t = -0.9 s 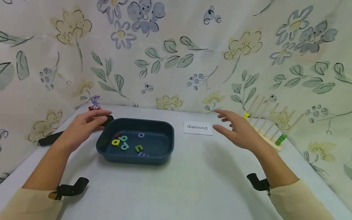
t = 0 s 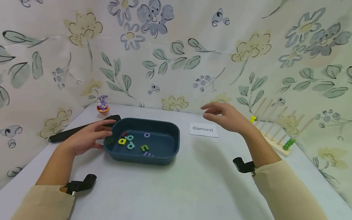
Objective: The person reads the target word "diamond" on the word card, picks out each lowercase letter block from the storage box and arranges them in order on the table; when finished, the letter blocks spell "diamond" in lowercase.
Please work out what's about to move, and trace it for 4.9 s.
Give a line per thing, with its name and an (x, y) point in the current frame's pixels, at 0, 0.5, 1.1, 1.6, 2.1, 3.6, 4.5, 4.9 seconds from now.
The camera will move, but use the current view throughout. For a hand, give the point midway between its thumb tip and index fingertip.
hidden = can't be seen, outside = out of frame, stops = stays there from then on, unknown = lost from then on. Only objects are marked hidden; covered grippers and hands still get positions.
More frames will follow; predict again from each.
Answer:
right hand: (203, 113) (185, 113) (160, 112) (148, 112) (138, 120) (128, 139) stops

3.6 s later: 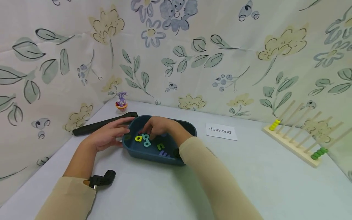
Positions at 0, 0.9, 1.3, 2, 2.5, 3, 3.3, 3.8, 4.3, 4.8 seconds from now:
teal lowercase letter d block: (146, 137) (147, 137) (147, 136) (147, 133) (146, 131) (148, 126) (150, 124) (158, 116) (167, 116) (180, 116)
right hand: (145, 137) (145, 137) (144, 137) (146, 135) (144, 133) (147, 129) (146, 126) (156, 117) (166, 116) (179, 117)

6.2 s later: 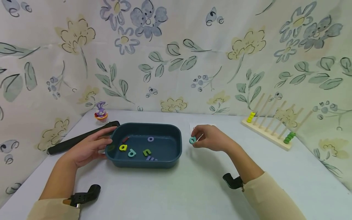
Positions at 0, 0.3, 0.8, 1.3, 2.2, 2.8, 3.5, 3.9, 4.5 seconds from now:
teal lowercase letter d block: (193, 141) (193, 146) (194, 151) (193, 154) stops
right hand: (193, 143) (194, 148) (193, 154) (193, 155) (195, 155) (195, 145) (182, 131) (172, 125) (155, 121)

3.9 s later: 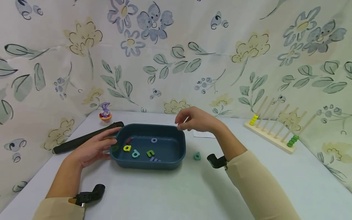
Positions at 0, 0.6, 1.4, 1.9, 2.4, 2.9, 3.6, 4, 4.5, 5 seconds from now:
right hand: (177, 126) (160, 122) (142, 125) (135, 132) (133, 137) (130, 140) (129, 143) (130, 145) (132, 145) (131, 141)

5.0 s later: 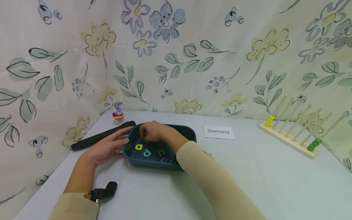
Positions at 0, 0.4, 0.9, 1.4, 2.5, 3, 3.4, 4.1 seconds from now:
red lowercase letter i block: hidden hidden (145, 133) (144, 123) (167, 114) (176, 116) (183, 117) (199, 128)
right hand: (142, 140) (142, 139) (142, 135) (142, 127) (163, 117) (172, 120) (179, 122) (195, 131)

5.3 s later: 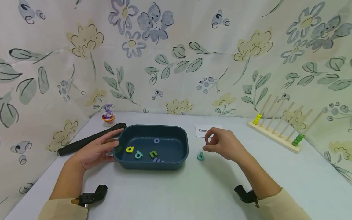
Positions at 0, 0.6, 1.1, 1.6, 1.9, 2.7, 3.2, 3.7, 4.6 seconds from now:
red lowercase letter i block: (207, 142) (210, 151) (207, 155) stops
right hand: (205, 146) (209, 156) (206, 159) (206, 158) (206, 158) (205, 158) (205, 148) (197, 135) (170, 127)

